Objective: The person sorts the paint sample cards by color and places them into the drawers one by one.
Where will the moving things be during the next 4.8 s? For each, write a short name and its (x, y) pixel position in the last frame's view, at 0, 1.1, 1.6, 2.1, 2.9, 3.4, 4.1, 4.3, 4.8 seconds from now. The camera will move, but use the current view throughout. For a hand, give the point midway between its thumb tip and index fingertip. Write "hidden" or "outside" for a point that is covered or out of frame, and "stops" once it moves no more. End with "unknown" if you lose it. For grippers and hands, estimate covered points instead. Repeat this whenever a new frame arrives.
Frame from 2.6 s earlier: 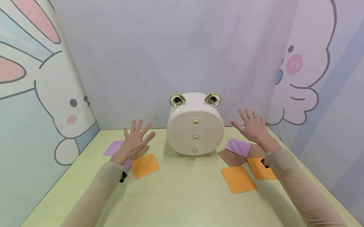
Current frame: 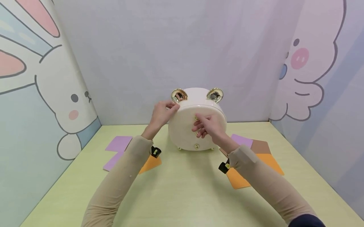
white rounded top drawer with gold knob: (197, 115) (198, 121) (199, 124) (199, 126) (199, 130) stops
right hand: (195, 120) (196, 126) (197, 130) (197, 134) (198, 139) (198, 142) (224, 117) (235, 108) (235, 137)

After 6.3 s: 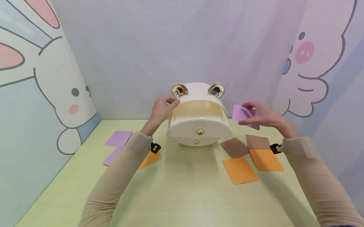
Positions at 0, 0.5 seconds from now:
purple paint sample card: (246, 117) (235, 111)
right hand: (243, 116) (232, 112)

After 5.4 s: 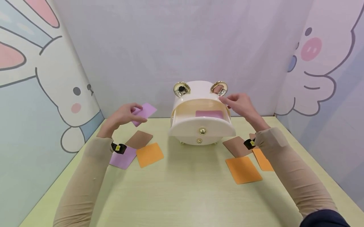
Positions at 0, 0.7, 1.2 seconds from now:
purple paint sample card: (143, 114) (159, 111) (176, 111)
left hand: (143, 115) (159, 114) (175, 114)

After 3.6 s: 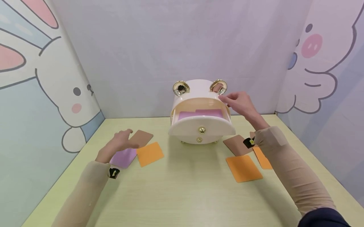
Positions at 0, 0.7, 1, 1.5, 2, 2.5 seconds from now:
purple paint sample card: (123, 158) (125, 156) (125, 156) (119, 143) (126, 132) (144, 119)
left hand: (133, 140) (125, 158) (124, 158) (118, 146) (126, 133) (144, 120)

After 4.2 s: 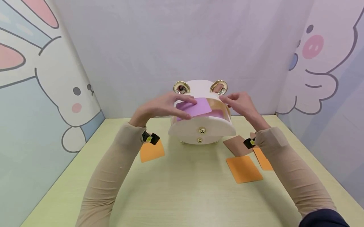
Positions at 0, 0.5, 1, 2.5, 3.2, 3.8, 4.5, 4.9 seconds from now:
white rounded top drawer with gold knob: (202, 127) (202, 127) (202, 127) (203, 126) (204, 122) (202, 115) (201, 111) (201, 110)
left hand: (194, 111) (198, 110) (199, 109) (209, 133) (209, 127) (206, 120) (205, 114) (206, 112)

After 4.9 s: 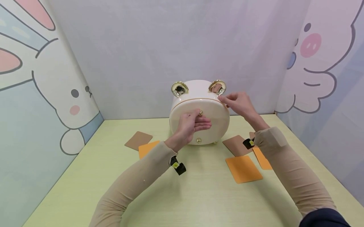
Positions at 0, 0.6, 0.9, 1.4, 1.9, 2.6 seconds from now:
white rectangular middle drawer with gold knob: (212, 127) (212, 127) (212, 127) (212, 127) (202, 129) (202, 129)
left hand: (204, 113) (204, 112) (204, 112) (204, 125) (203, 130) (204, 130)

